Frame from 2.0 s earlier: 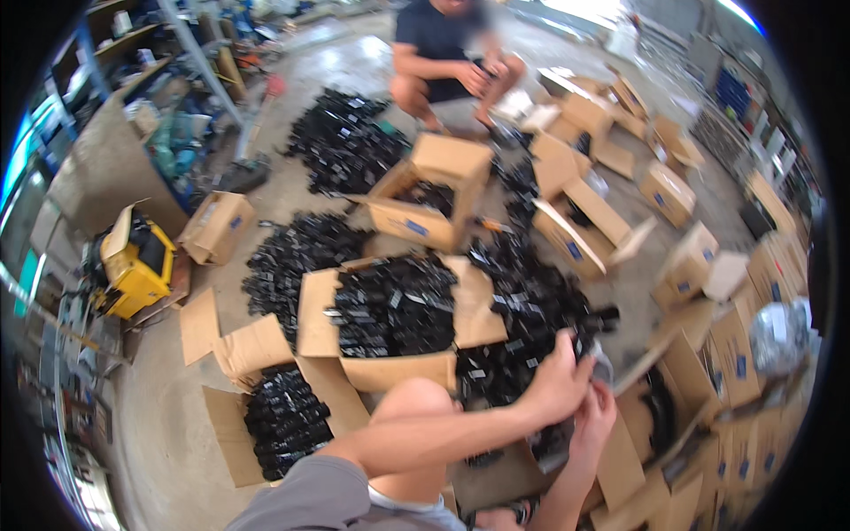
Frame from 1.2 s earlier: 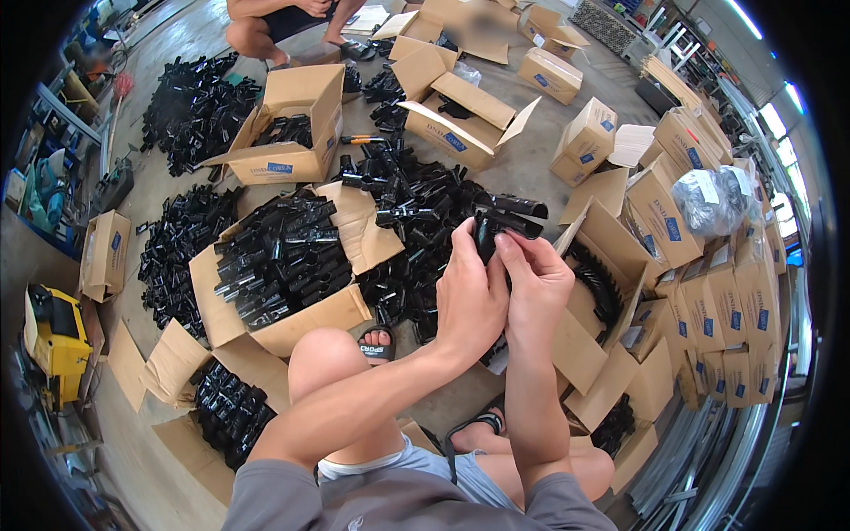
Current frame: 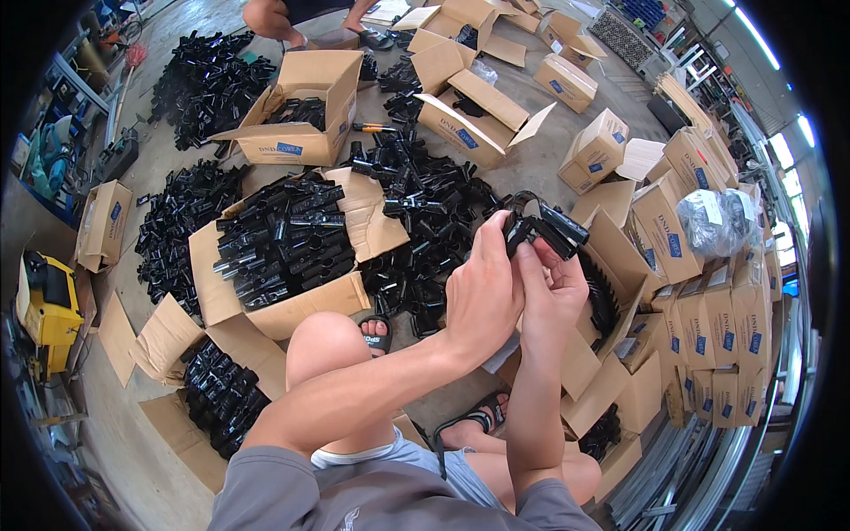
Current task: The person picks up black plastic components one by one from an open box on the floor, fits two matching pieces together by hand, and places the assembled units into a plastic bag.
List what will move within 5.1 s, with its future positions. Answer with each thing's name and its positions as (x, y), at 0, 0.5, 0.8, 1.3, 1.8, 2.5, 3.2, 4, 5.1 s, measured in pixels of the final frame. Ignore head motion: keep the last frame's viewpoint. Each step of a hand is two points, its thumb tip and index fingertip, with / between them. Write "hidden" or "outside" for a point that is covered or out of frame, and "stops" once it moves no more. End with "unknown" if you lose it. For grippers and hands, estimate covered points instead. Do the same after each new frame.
black assembled pipe joint: (541, 227) (545, 231) (544, 229) (546, 229) (547, 229) (546, 232) (552, 239) (550, 246) (624, 398)
left hand: (520, 257)/(500, 216) (520, 257)/(504, 218) (521, 255)/(505, 217) (522, 252)/(507, 215) (526, 252)/(509, 217) (527, 250)/(507, 224) (530, 256)/(516, 226) (531, 264)/(521, 242) (544, 347)/(543, 296)
right hand: (525, 249)/(539, 232) (527, 248)/(539, 231) (526, 249)/(539, 233) (533, 246)/(541, 232) (533, 249)/(545, 234) (536, 245)/(541, 234) (538, 249)/(543, 241) (540, 261)/(548, 252) (635, 403)/(631, 405)

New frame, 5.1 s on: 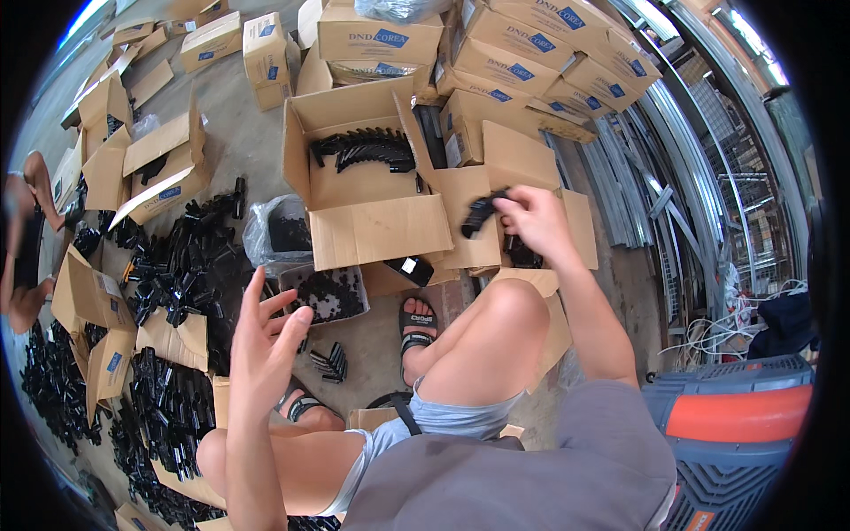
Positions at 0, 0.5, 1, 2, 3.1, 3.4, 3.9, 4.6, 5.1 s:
black pipe joint half: hidden hidden hidden (408, 169) (306, 232) (266, 245) (296, 235) (313, 225) (324, 214)
black pipe joint half: hidden hidden hidden hidden (308, 356) (307, 362) (303, 366) (306, 363) (293, 343)
left hand: (302, 312)/(265, 270) (300, 322)/(277, 285) (272, 296)/(281, 314) (309, 352)/(299, 344) (324, 362)/(313, 368) (325, 355)/(322, 373) (323, 358)/(321, 372) (317, 371)/(315, 378) (296, 338)/(297, 338)
right hand: (498, 204)/(499, 208) (555, 271)/(555, 270) (467, 229)/(457, 248) (413, 176)/(418, 166) (320, 226)/(299, 209) (292, 263)/(277, 237) (328, 253)/(309, 224) (352, 244)/(336, 210) (350, 220)/(339, 200)

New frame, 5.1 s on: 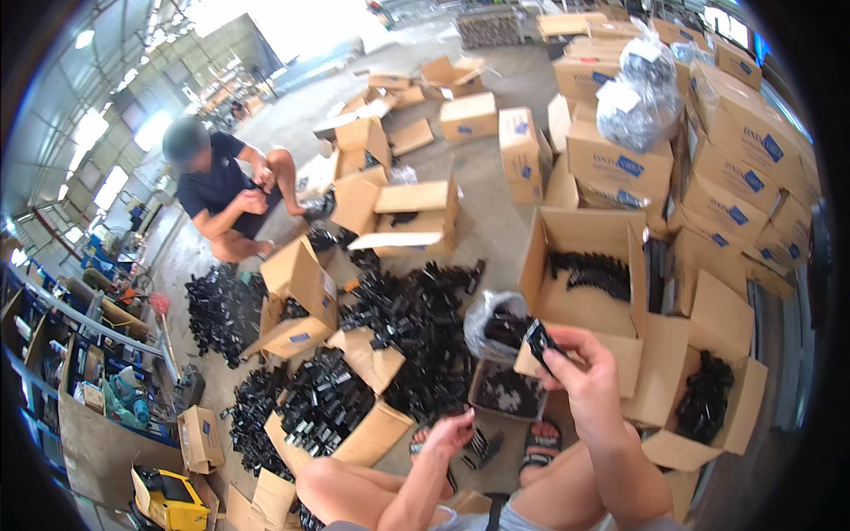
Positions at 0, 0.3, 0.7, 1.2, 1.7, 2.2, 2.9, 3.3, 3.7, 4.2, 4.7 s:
black pipe joint half: (534, 340) (491, 336) (458, 350) (466, 315) (463, 322) (479, 356) (489, 323) (476, 332) (468, 340) (465, 341) (388, 323)
black pipe joint half: (465, 414) (464, 361) (430, 349) (462, 328) (459, 333) (468, 376) (455, 328) (443, 325) (435, 332) (432, 338) (365, 327)
left hand: (470, 412)/(471, 412) (487, 379)/(492, 361) (460, 369)/(474, 349) (487, 359)/(488, 328) (484, 363)/(485, 344) (471, 392)/(472, 372) (467, 340)/(468, 320) (451, 334)/(456, 318) (443, 340)/(448, 325) (447, 355)/(444, 329) (384, 340)/(372, 322)
right hand: (551, 353)/(550, 333) (519, 362)/(517, 339) (475, 397)/(472, 365) (482, 329)/(482, 300) (478, 335)/(484, 310) (473, 374)/(476, 344) (492, 326)/(492, 309) (481, 345)/(484, 321) (476, 349)/(475, 327) (476, 348)/(472, 324) (514, 314)/(516, 312)

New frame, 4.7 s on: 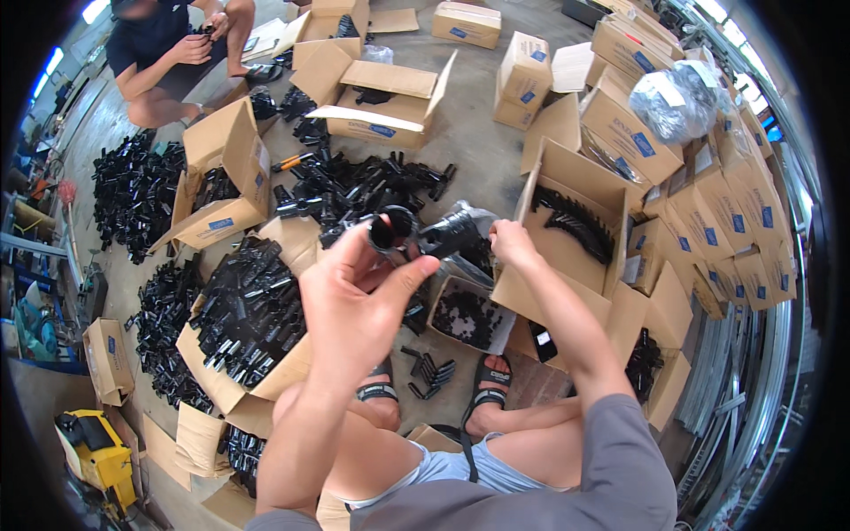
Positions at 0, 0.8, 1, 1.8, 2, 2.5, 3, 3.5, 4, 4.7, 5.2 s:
black pipe joint half: (442, 236) (395, 220) (391, 207) (483, 226) (485, 239) (526, 288) (525, 297) (479, 276) (436, 254) (418, 252) (434, 255)
black pipe joint half: (398, 236) (365, 229) (336, 214) (421, 232) (420, 238) (469, 281) (476, 295) (433, 270) (393, 256) (383, 264) (403, 255)
small black bolt: hidden hidden hidden (502, 258) (500, 266) (502, 303) hidden hidden hidden hidden hidden
left hand: (430, 263)/(411, 230) (393, 249)/(371, 218) (363, 218)/(370, 213) (429, 236)/(445, 218) (439, 248)/(444, 222) (506, 329)/(493, 262) (504, 335)/(503, 274) (471, 300)/(466, 263) (433, 281)/(418, 240) (421, 278)/(406, 237) (437, 277)/(425, 242)
right hand: (493, 237)/(493, 235) (473, 233)/(476, 231) (461, 233)/(461, 222) (516, 275)/(519, 260) (510, 278)/(515, 263) (523, 293)/(525, 272) (534, 305)/(523, 284) (498, 294)/(485, 283) (467, 281)/(462, 280) (451, 318)/(457, 311) (451, 321)/(456, 312)

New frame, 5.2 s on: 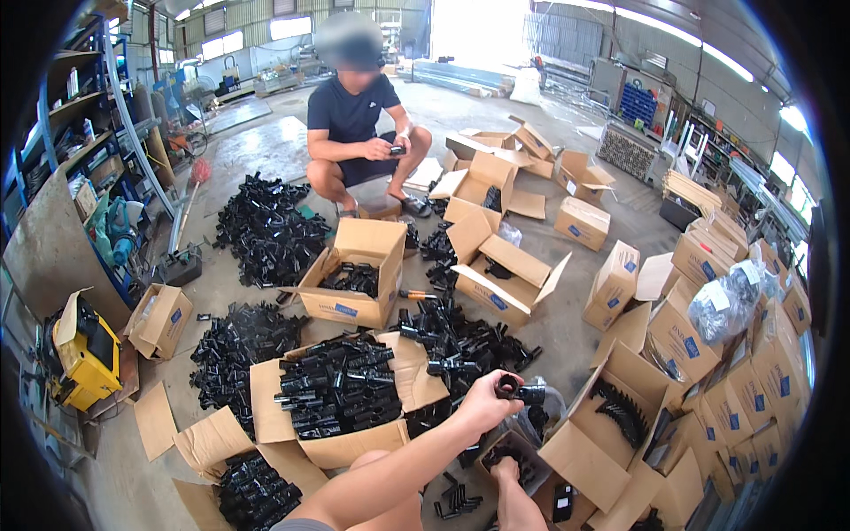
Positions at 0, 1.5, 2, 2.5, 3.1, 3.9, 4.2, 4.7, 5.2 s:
black pipe joint half: (526, 393) (541, 407) (542, 412) (547, 412) (549, 412) (552, 415) (549, 415) (551, 422) (583, 402)
black pipe joint half: (507, 388) (529, 410) (529, 414) (535, 413) (535, 414) (537, 417) (537, 418) (538, 423) (564, 400)
left hand: (523, 406)/(523, 384) (537, 428)/(535, 409) (539, 433)/(539, 414) (542, 433)/(542, 415) (542, 433)/(542, 416) (541, 434)/(542, 416) (541, 436)/(542, 418) (539, 439)/(542, 416) (569, 404)/(572, 393)
right hand: (494, 467)/(501, 462) (551, 415)/(552, 409) (553, 423)/(556, 415) (557, 420)/(559, 415) (554, 423)/(560, 418) (555, 424)/(558, 415) (554, 425)/(559, 418) (543, 434)/(560, 405) (580, 412)/(590, 386)

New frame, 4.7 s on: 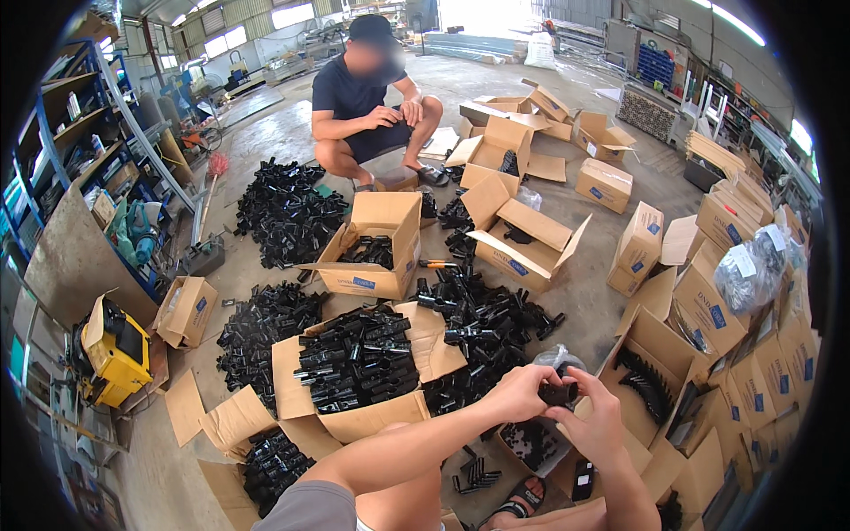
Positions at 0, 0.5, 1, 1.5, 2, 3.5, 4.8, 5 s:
black pipe joint half: (563, 394) (596, 373) (590, 370) (579, 369) (549, 336) (569, 375) (587, 388) (586, 389)
black pipe joint half: (550, 394) (576, 370) (569, 369) (558, 367) (526, 337) (552, 374) (567, 387) (568, 387)
small black bolt: hidden hidden hidden hidden hidden (588, 377) (608, 399) (590, 409)
left hand: (551, 412)/(556, 387) (579, 375)/(585, 363) (581, 384)/(580, 360) (571, 381)/(568, 354) (541, 354)/(534, 319) (562, 389)/(566, 355) (570, 402)/(585, 366) (569, 401)/(580, 370)
right hand: (553, 407)/(571, 375) (592, 384)/(605, 355) (592, 379)/(599, 359) (593, 373)/(594, 352) (565, 378)/(563, 375) (595, 378)/(606, 368) (597, 408)/(611, 383) (594, 413)/(600, 407)

